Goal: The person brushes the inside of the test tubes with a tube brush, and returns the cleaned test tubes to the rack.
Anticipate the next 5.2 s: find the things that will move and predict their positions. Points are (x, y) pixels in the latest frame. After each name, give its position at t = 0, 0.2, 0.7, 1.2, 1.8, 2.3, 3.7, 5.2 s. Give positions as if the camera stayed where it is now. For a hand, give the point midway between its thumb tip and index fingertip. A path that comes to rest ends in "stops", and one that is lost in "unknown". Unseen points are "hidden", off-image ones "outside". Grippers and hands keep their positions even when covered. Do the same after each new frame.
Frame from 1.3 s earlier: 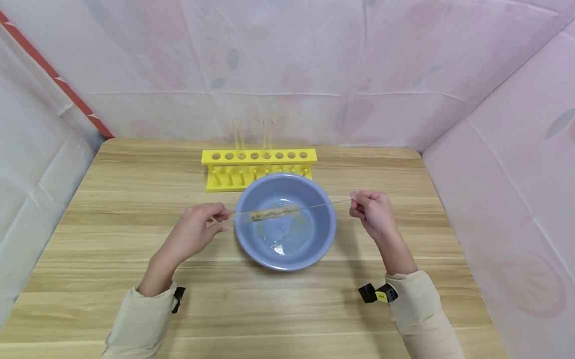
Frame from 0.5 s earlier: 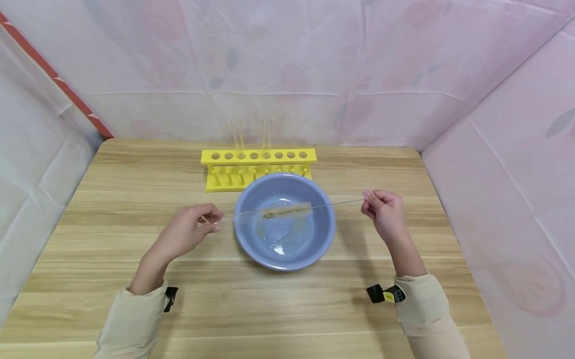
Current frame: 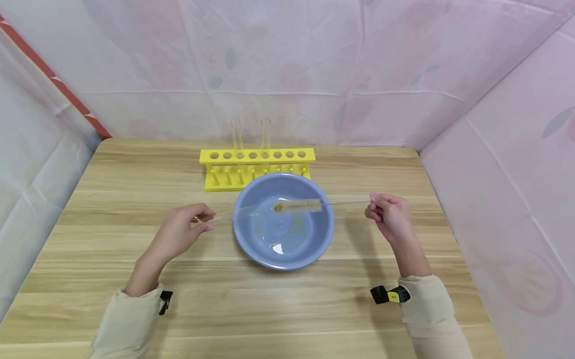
wire tube brush with tan bristles: (312, 205) (305, 206) (304, 207) (298, 209) (295, 207) (281, 210) (252, 217) (268, 212)
clear glass test tube: (225, 214) (231, 215) (230, 216) (226, 216) (227, 215) (236, 215) (266, 216) (242, 215)
left hand: (218, 225) (223, 225) (223, 225) (220, 225) (223, 225) (230, 222) (267, 225) (240, 225)
right hand: (384, 203) (377, 202) (375, 205) (370, 204) (364, 204) (349, 204) (321, 210) (342, 204)

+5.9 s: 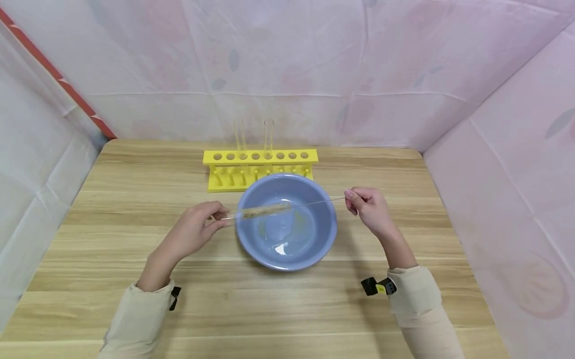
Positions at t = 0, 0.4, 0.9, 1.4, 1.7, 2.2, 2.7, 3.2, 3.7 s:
wire tube brush with tan bristles: (283, 207) (291, 208) (297, 206) (313, 199) (309, 203) (301, 209) (300, 211) (300, 211) hidden
clear glass test tube: (235, 214) (227, 214) (231, 217) (187, 177) (183, 153) (194, 119) (207, 126) (212, 140) hidden
left hand: (236, 223) (235, 220) (230, 226) (189, 184) (193, 161) (208, 131) (220, 139) (222, 149) unknown
right hand: (357, 201) (364, 201) (372, 199) (385, 198) (379, 201) (367, 208) stops

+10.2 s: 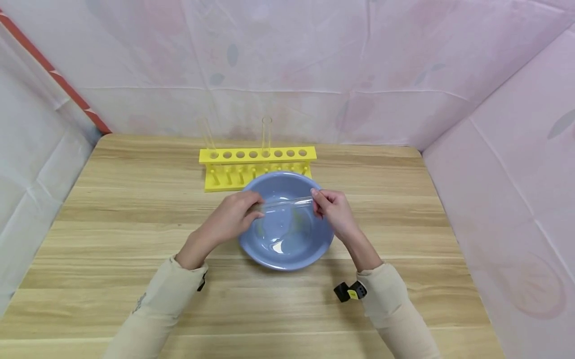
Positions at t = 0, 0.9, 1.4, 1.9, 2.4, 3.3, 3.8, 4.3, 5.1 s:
wire tube brush with tan bristles: (256, 207) (256, 208) (258, 211) (265, 212) (270, 212) (282, 207) (291, 205) (302, 203) (315, 204)
clear glass test tube: (270, 205) (269, 205) (267, 210) (256, 213) (253, 214) (247, 212) (241, 212) (236, 215) (232, 214)
left hand: (272, 213) (270, 214) (268, 217) (260, 222) (257, 222) (248, 221) (242, 222) (239, 223) (231, 222)
right hand: (323, 201) (327, 201) (328, 203) (336, 202) (342, 203) (357, 197) (366, 197) (375, 195) (390, 197)

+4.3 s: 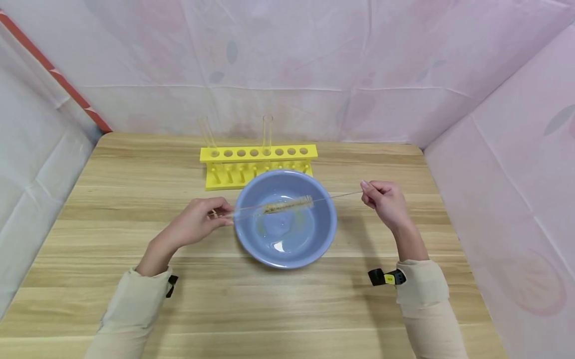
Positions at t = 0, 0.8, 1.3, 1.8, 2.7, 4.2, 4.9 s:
wire tube brush with tan bristles: (303, 201) (316, 203) (315, 203) (307, 205) (256, 213) (266, 211) (276, 207)
clear glass test tube: (237, 213) (233, 213) (237, 210) (240, 212) (270, 211) (258, 212) (251, 212)
left hand: (240, 222) (232, 221) (233, 220) (239, 219) (271, 219) (261, 221) (253, 220)
right hand: (376, 193) (391, 195) (389, 198) (376, 199) (325, 209) (341, 202) (353, 198)

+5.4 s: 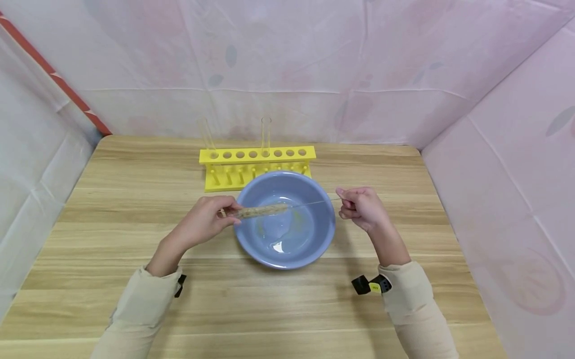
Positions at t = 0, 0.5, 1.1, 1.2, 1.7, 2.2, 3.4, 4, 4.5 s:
wire tube brush with tan bristles: (280, 208) (287, 206) (293, 205) (298, 203) (304, 204) (307, 206) (308, 202) (303, 200) (273, 202)
clear glass test tube: (246, 212) (239, 215) (237, 213) (237, 213) (235, 214) (232, 216) (234, 208) (232, 205) (250, 205)
left hand: (247, 221) (242, 223) (238, 222) (237, 223) (235, 223) (233, 225) (229, 215) (229, 213) (251, 212)
right hand: (355, 200) (362, 197) (370, 196) (373, 195) (381, 196) (384, 196) (382, 199) (375, 195) (341, 197)

